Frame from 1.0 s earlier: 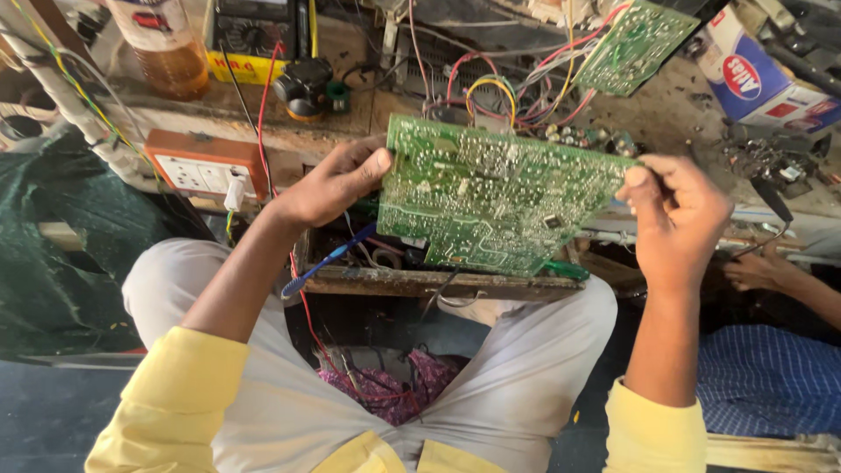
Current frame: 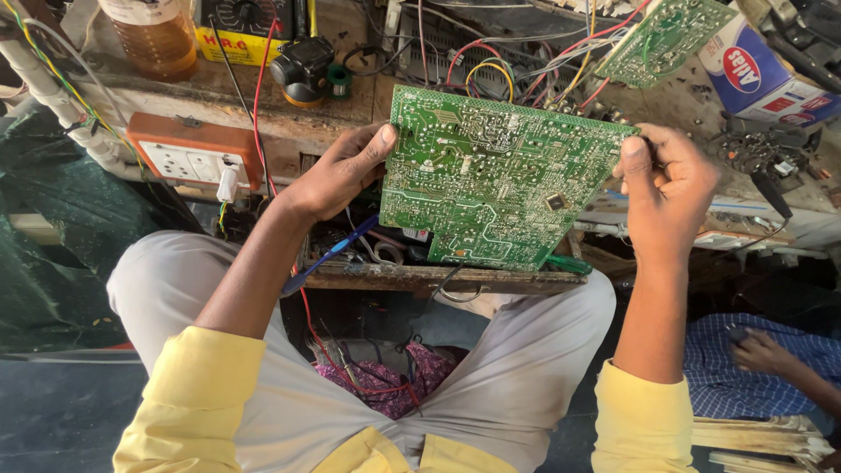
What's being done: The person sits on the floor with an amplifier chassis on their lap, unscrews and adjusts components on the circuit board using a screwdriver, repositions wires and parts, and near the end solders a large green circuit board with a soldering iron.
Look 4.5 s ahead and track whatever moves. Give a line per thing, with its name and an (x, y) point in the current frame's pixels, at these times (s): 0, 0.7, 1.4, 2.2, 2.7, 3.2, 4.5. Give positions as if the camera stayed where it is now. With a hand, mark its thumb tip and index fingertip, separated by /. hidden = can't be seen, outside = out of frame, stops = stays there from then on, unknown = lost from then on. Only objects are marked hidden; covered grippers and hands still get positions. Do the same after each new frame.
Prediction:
large green circuit board: (493, 177) (492, 179) (494, 189) (515, 240) (497, 200) (489, 198) (460, 186)
left hand: (388, 133)/(418, 132) (386, 136)/(416, 131) (383, 154)/(416, 146) (408, 274)/(433, 187) (395, 185)/(416, 160) (380, 190)/(405, 169) (350, 135)/(370, 104)
right hand: (631, 140)/(630, 133) (627, 141)/(627, 132) (634, 160)/(635, 150) (654, 256)/(649, 254) (628, 177)/(619, 177) (615, 175)/(612, 174) (581, 155)/(581, 171)

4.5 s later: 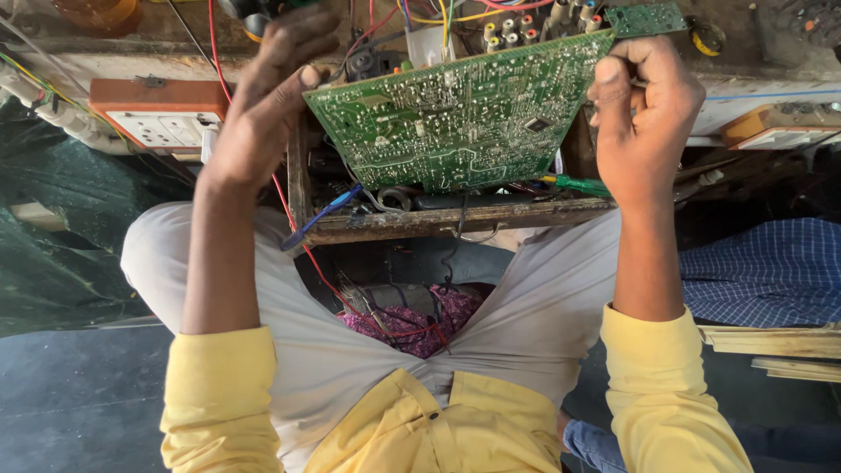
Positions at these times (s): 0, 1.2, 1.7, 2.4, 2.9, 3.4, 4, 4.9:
large green circuit board: (457, 116) (433, 140) (421, 148) (418, 145) (419, 149) (426, 147) (427, 142) (454, 141)
black-handled soldering iron: outside outside outside outside (835, 63) (831, 64) (826, 66) (654, 206)
left hand: (310, 74)/(333, 28) (406, 56)/(409, 4) (387, 61)/(395, 36) (403, 53)/(415, 23) (389, 59)/(399, 20) (397, 55)/(405, 11) (400, 48)/(411, 31) (389, 54)/(402, 54)
right hand: (603, 56)/(604, 77) outside/(831, 59) outside outside outside/(835, 101) (818, 29)/(803, 61) outside (741, 231)/(711, 218)

